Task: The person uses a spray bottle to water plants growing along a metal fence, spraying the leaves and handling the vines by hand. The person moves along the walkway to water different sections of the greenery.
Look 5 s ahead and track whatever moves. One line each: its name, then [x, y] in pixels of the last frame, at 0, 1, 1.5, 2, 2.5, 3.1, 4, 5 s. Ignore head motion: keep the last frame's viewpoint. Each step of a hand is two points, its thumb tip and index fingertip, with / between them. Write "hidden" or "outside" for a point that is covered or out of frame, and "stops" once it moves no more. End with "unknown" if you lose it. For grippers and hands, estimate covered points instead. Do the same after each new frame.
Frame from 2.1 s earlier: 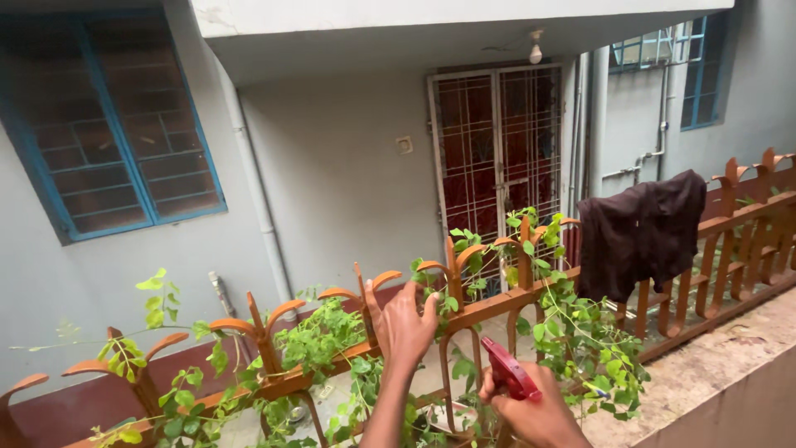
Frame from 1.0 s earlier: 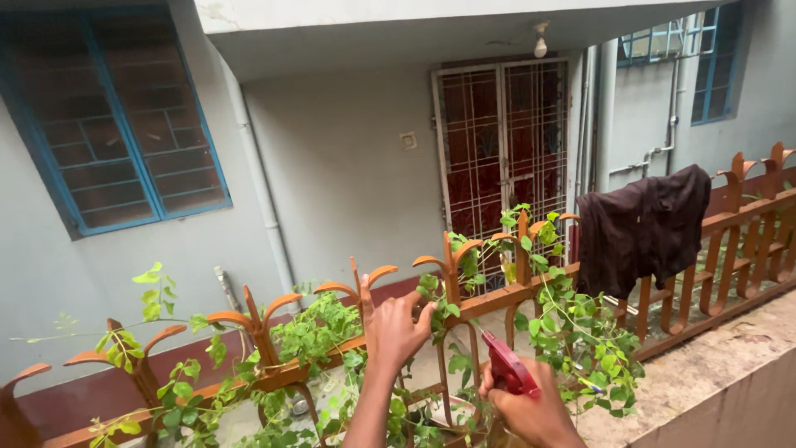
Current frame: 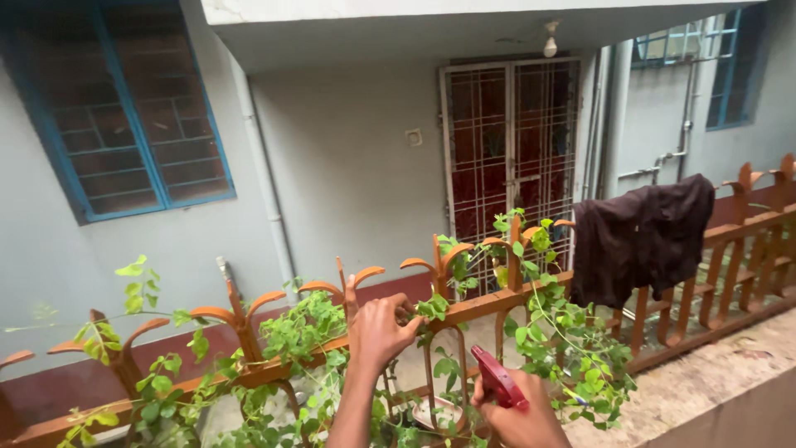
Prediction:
spray bottle with red trigger head: [505, 401] [487, 394] [489, 391] [480, 391] [430, 398] [414, 397] [409, 405] [391, 389]
left hand: [421, 321]/[412, 318] [425, 322]/[411, 318] [422, 320]/[411, 318] [419, 315]/[416, 304] [312, 320]/[303, 321] [331, 330]/[319, 336] [319, 332]/[316, 311] [324, 321]/[319, 310]
right hand: [480, 403]/[481, 397] [466, 394]/[460, 385] [472, 391]/[469, 391] [456, 390]/[451, 383] [400, 405]/[405, 405] [394, 401]/[394, 396] [388, 407]/[386, 404] [352, 362]/[354, 364]

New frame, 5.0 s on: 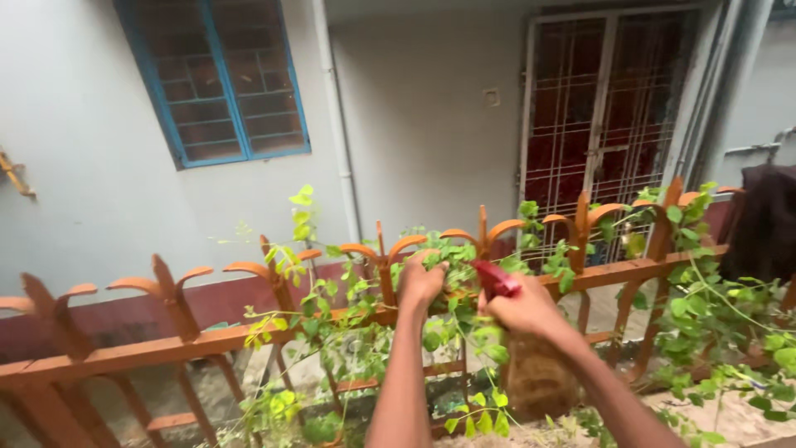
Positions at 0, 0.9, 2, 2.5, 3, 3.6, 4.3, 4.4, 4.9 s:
spray bottle with red trigger head: [525, 333] [517, 324] [502, 322] [511, 323] [510, 330] [498, 321] [513, 323] [515, 326] [521, 333]
left hand: [446, 263]/[439, 254] [443, 262]/[444, 254] [433, 251]/[425, 243] [436, 255]/[431, 241] [442, 253]/[435, 239] [437, 250]/[428, 241] [440, 256]/[432, 247] [440, 254]/[434, 245] [439, 253]/[430, 253]
right hand: [486, 303]/[485, 306] [488, 306]/[482, 301] [469, 310]/[463, 300] [479, 311]/[474, 300] [487, 315]/[480, 305] [474, 308]/[469, 299] [488, 314]/[486, 296] stops

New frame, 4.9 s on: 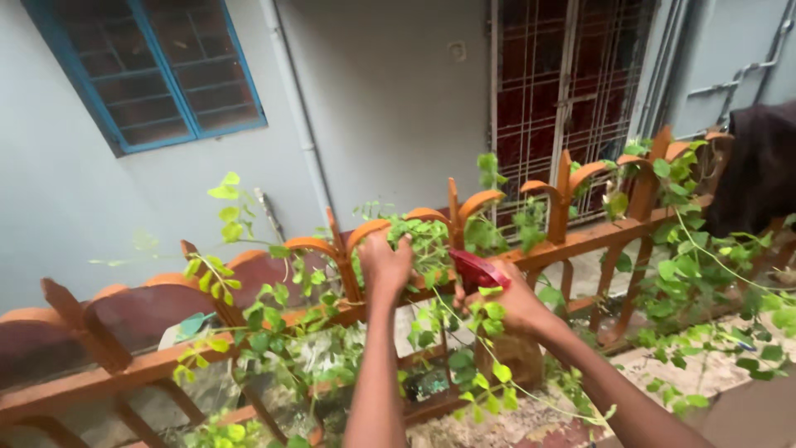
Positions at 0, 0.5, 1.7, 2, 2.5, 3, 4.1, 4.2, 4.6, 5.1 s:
spray bottle with red trigger head: [500, 319] [526, 322] [544, 332] [558, 345] [575, 343] [612, 348] [616, 320] [618, 319] [611, 326] [647, 369]
left hand: [406, 235]/[396, 235] [403, 236]/[394, 235] [402, 237]/[381, 241] [402, 241]/[376, 240] [410, 249]/[403, 252] [547, 255]/[492, 213] [657, 294]/[597, 212] [646, 287]/[597, 216] [638, 261]/[597, 213] [651, 261]/[615, 240]
right hand: [463, 303]/[456, 284] [486, 298]/[488, 299] [519, 317]/[506, 308] [526, 315]/[518, 311] [547, 316]/[540, 313] [581, 325]/[572, 326] [579, 279]/[580, 276] [583, 282]/[576, 268] [578, 301]/[566, 277] [615, 325]/[614, 315]

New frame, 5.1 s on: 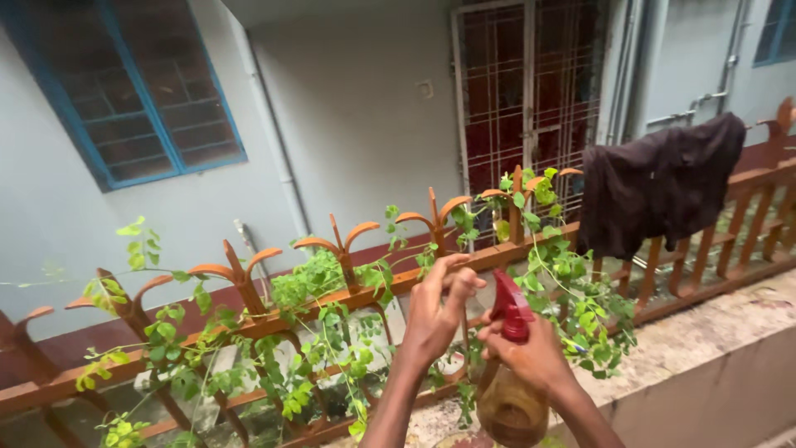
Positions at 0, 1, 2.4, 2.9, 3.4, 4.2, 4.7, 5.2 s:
spray bottle with red trigger head: [512, 371] [633, 400] [652, 395] [684, 379] [718, 402] [749, 406] [751, 402] [753, 389]
left hand: [471, 273]/[467, 257] [565, 266]/[508, 262] [550, 296]/[554, 286] [565, 318]/[549, 316] [574, 307]/[578, 306] [580, 299]/[576, 294] [591, 307]/[584, 298] [610, 304]/[598, 294]
right hand: [486, 332]/[489, 324] [599, 363]/[593, 346] [633, 415]/[608, 382] [679, 400]/[619, 346] [698, 411]/[677, 396] [718, 403]/[703, 392] [719, 399]/[704, 387] [747, 404]/[714, 391]

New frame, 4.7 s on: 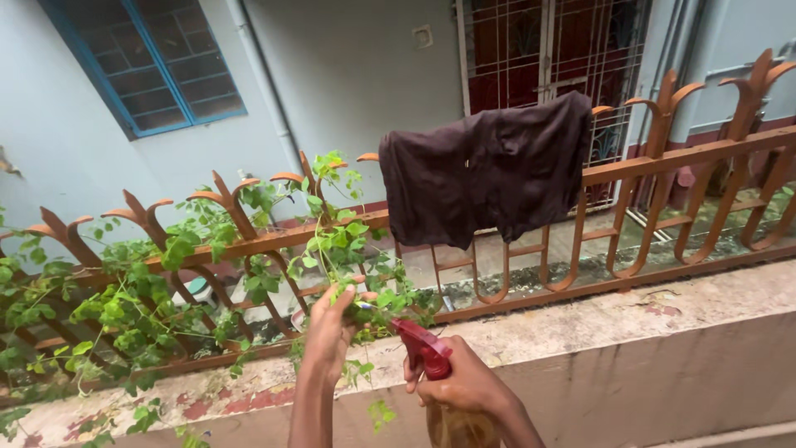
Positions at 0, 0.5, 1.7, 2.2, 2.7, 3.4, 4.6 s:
spray bottle with red trigger head: [449, 398] [449, 387] [446, 377] [448, 374] [447, 372] [447, 367] [446, 365]
left hand: [350, 289]/[361, 279] [353, 289]/[364, 277] [296, 277]/[285, 273] [284, 279]/[292, 273] [286, 283]/[293, 275] [265, 263]/[278, 259] [314, 251]/[282, 248]
right hand: [417, 391]/[412, 377] [431, 399]/[415, 382] [428, 384]/[414, 362] [430, 383]/[415, 353] [430, 387]/[420, 374] [433, 375]/[413, 358] [430, 377]/[409, 332]

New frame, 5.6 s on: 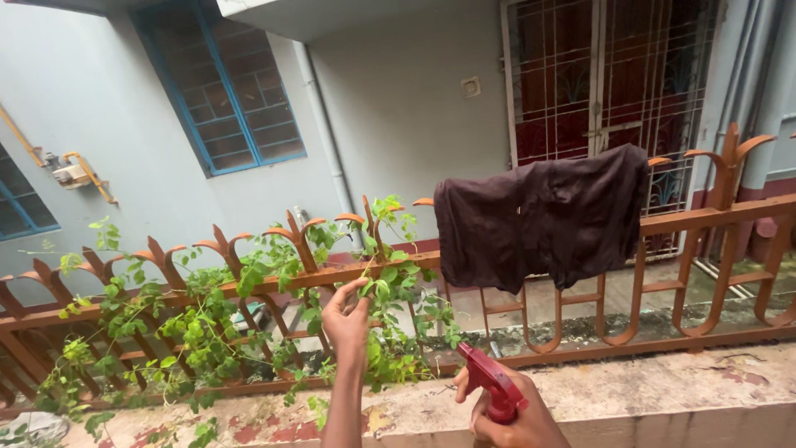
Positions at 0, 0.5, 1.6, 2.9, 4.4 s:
left hand: [368, 296]/[362, 277] [407, 286]/[403, 277] [445, 329]/[420, 307] [359, 274]/[359, 277] [373, 287]/[385, 296]
right hand: [479, 425]/[460, 381] [485, 408]/[477, 390] [491, 414]/[494, 393] [489, 436]/[478, 423] [472, 423]/[458, 409]

